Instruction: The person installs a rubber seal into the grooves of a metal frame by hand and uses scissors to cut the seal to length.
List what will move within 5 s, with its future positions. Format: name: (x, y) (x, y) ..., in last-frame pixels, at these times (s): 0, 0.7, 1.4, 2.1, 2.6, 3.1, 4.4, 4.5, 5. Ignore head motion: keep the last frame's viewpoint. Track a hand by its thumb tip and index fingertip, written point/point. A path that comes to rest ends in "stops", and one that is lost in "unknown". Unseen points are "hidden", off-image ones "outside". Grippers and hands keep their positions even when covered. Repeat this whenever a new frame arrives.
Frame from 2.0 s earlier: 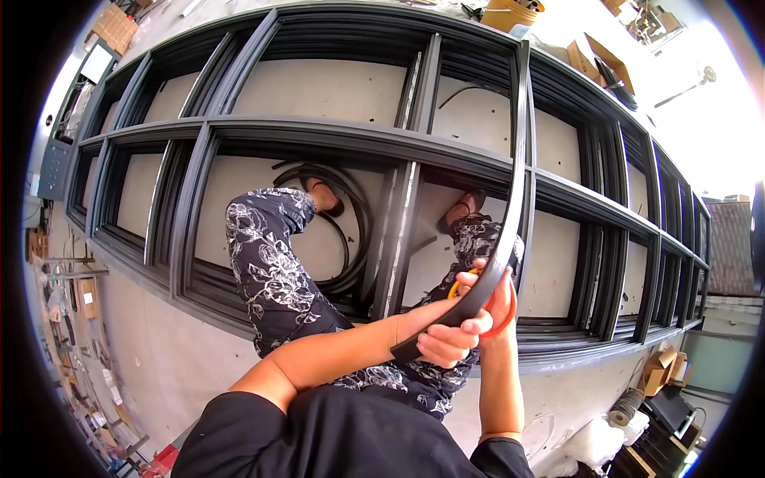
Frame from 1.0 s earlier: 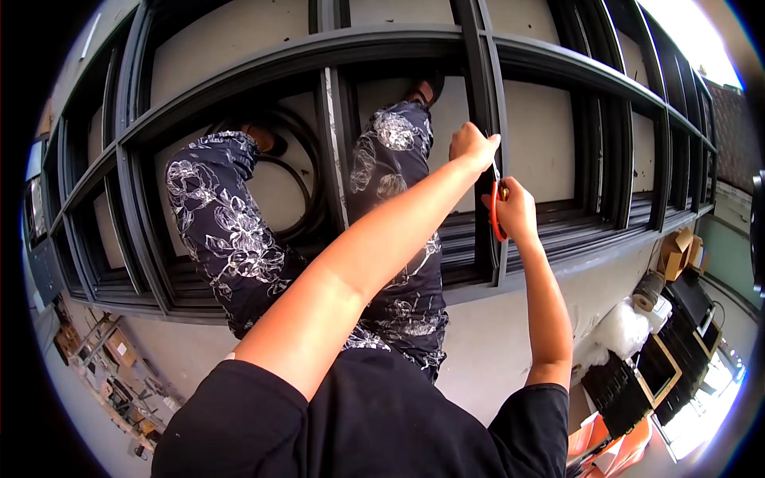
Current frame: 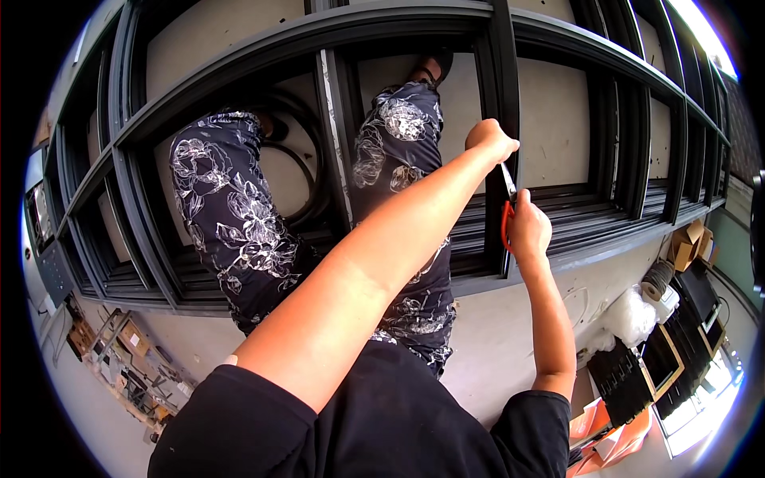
orange and yellow handled scissors: (510, 206) (511, 211) (513, 217) (515, 215) (535, 225) (441, 214) (364, 260) (365, 259) (375, 257)
long black rubber seal strip: (508, 96) (501, 38) (491, 27) (496, 21) outside (238, 23) (323, 67) (324, 66) (330, 65)
left hand: (515, 149)/(496, 140) (516, 58)/(487, 57) (502, 33)/(490, 38) (491, 27)/(491, 32) outside (182, 160)/(198, 152) (279, 229)/(290, 227) (277, 226)/(288, 225) (280, 163)/(307, 172)
right hand: (513, 207)/(522, 205) (506, 215)/(520, 209) (506, 219)/(520, 213) (506, 219)/(523, 215) (519, 223)/(539, 210) (419, 254)/(422, 208) (344, 286)/(355, 262) (344, 285)/(358, 262) (359, 284)/(380, 260)

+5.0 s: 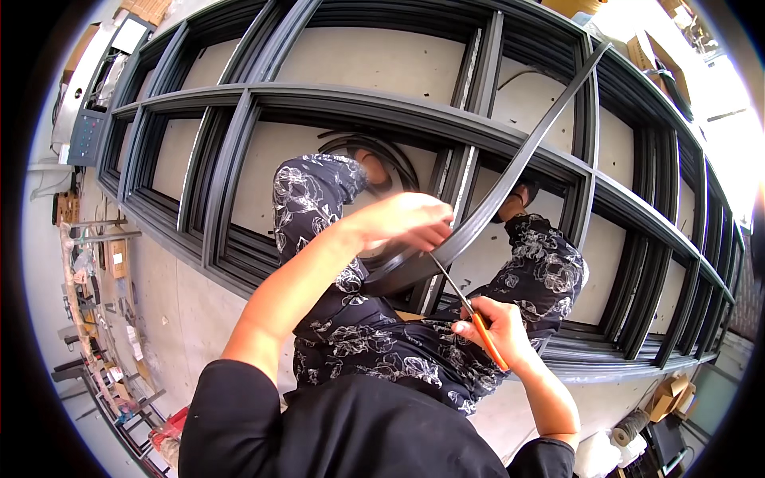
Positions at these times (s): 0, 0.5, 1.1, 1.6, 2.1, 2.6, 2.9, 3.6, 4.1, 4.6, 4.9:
orange and yellow handled scissors: (471, 313) (478, 317) (475, 319) (599, 317) (569, 323) (521, 397) (540, 342) (542, 342) (538, 348) stops
long black rubber seal strip: (514, 173) (531, 187) (566, 197) (599, 208) (600, 216) (576, 229) (544, 178) (564, 228) (565, 229) (581, 208) (584, 202)
left hand: (450, 214)/(454, 231) (490, 245)/(486, 247) unknown
right hand: (453, 328)/(469, 317) (461, 330)/(474, 314) (458, 330)/(474, 322) (599, 308)/(590, 307) (554, 325)/(558, 319) (509, 400)/(522, 388) (535, 347)/(548, 337) (537, 346)/(547, 339) (535, 351)/(544, 349) (531, 352)/(540, 351) (529, 351)/(540, 351)

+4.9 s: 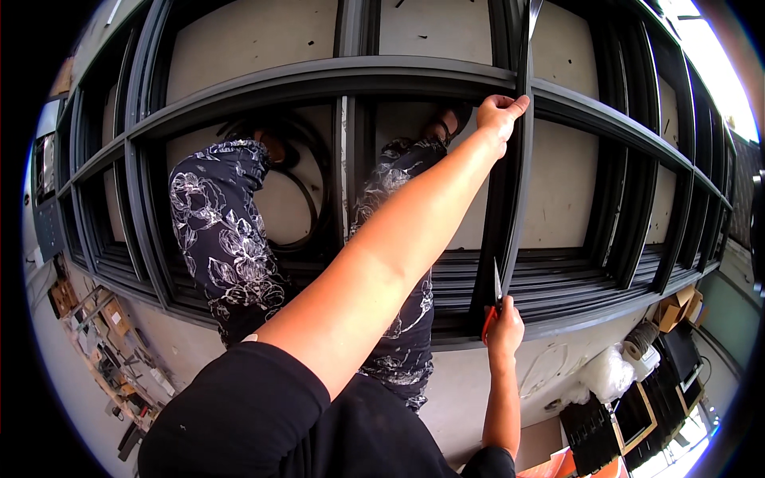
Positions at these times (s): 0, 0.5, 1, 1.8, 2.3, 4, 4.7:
orange and yellow handled scissors: (496, 304) (495, 306) (496, 310) (496, 317) (552, 343) (384, 317) (369, 318)
long black rubber seal strip: (524, 119) (524, 105) (526, 105) (514, 77) (169, 69) (307, 131) (311, 136)
left hand: (528, 100)/(514, 104) (524, 100)/(517, 97) (521, 98)/(519, 98) (498, 31)/(512, 35) unknown

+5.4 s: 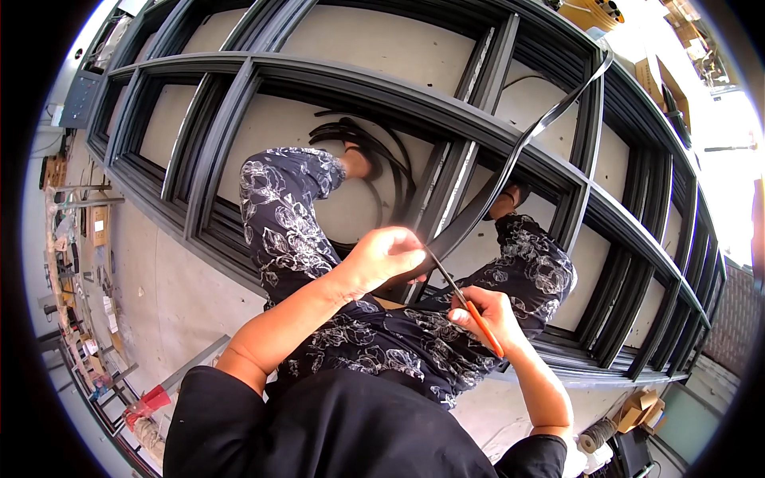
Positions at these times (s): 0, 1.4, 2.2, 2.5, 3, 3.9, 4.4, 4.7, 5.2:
orange and yellow handled scissors: (469, 305) (579, 319) (577, 315) (527, 355) (502, 374) (510, 363) (517, 351) stops
long black rubber seal strip: (514, 158) (530, 71) stops
short black rubber seal lengths: hidden (386, 190) (382, 202) (354, 190) (369, 208) (365, 218) (367, 217) (389, 230) (478, 29)
left hand: (423, 255)/(424, 255) (369, 174)/(374, 171) (375, 174)/(381, 176) (345, 159)/(351, 161) (368, 176)/(371, 178) (343, 176)/(348, 179) (341, 169)/(347, 170) (431, 304)/(438, 298) (361, 267)/(364, 245)
right hand: (446, 317)/(458, 305) (584, 304)/(574, 312) (566, 304)/(574, 304) (528, 345)/(533, 353) (491, 377)/(514, 373) (394, 268)/(396, 266) (384, 228)/(383, 243) (422, 238)/(389, 258) (484, 25)/(475, 18)

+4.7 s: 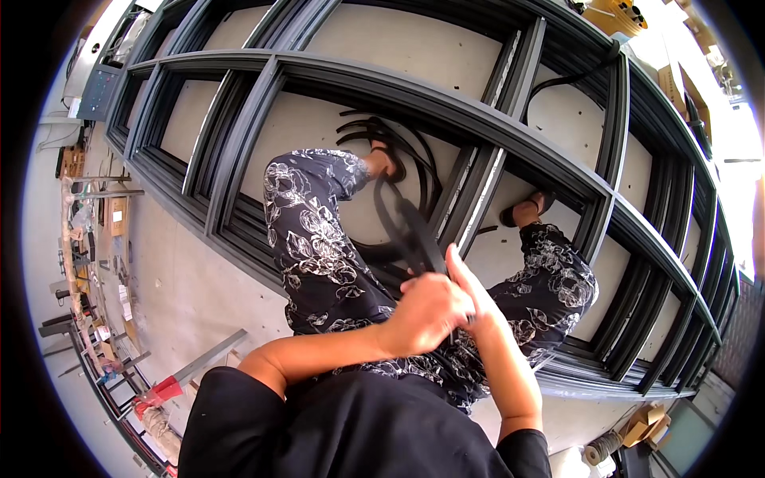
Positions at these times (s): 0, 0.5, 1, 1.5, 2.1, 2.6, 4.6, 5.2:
short black rubber seal lengths: (418, 239) (571, 58) (470, 62) (434, 59) stops
bunch of curved black rubber strips: (421, 155) (421, 155) (421, 155) (421, 155) (421, 155) (428, 166) hidden (453, 72)
left hand: (456, 314)/(464, 308) (390, 276)/(394, 255) (257, 158)/(259, 147) (380, 89)/(385, 89) (391, 91)/(395, 95) (354, 73)/(364, 78) (293, 186)/(288, 176) (279, 191)/(277, 184)
right hand: (450, 246)/(415, 265) (531, 39)/(516, 28) (476, 62)/(491, 53) (403, 243)/(410, 238) (389, 241)/(399, 242) (426, 187)/(437, 175) unknown

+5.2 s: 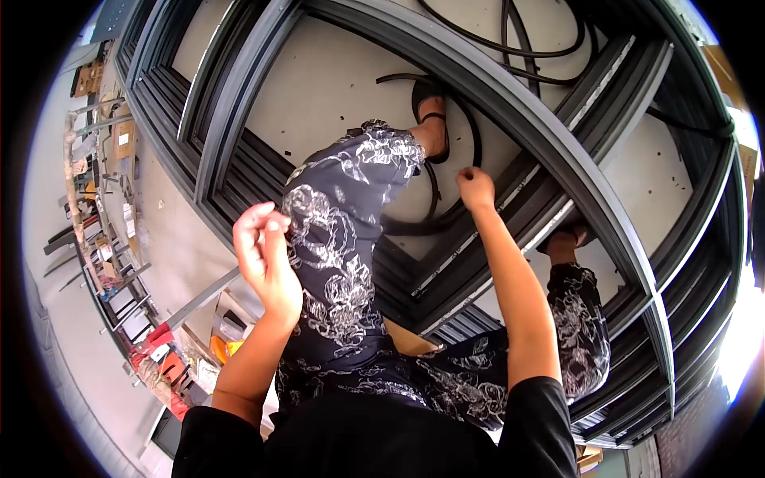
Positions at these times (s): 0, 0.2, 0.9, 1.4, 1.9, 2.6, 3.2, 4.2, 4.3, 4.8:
curled black rubber seal strip: (454, 215) (454, 215) (473, 244) (532, 309) (646, 386) (608, 257) (558, 281) (564, 287) (566, 288) (562, 297)
left hand: (272, 223)/(271, 207) (270, 222)/(271, 204) (356, 228)/(355, 210) (603, 151)/(601, 151) (668, 274)/(717, 265) (621, 258)/(632, 243) (629, 254)/(644, 238) (626, 248)/(645, 232) (626, 251)/(646, 232) (630, 260)/(647, 240)
right hand: (460, 173)/(464, 169) (452, 182)/(462, 178) (479, 242)/(486, 232) (491, 300)/(510, 296) (535, 291)/(549, 275) (601, 243)/(598, 231) (601, 224)/(605, 208) (601, 227)/(609, 210) (605, 227)/(611, 213) (609, 237)/(615, 223)

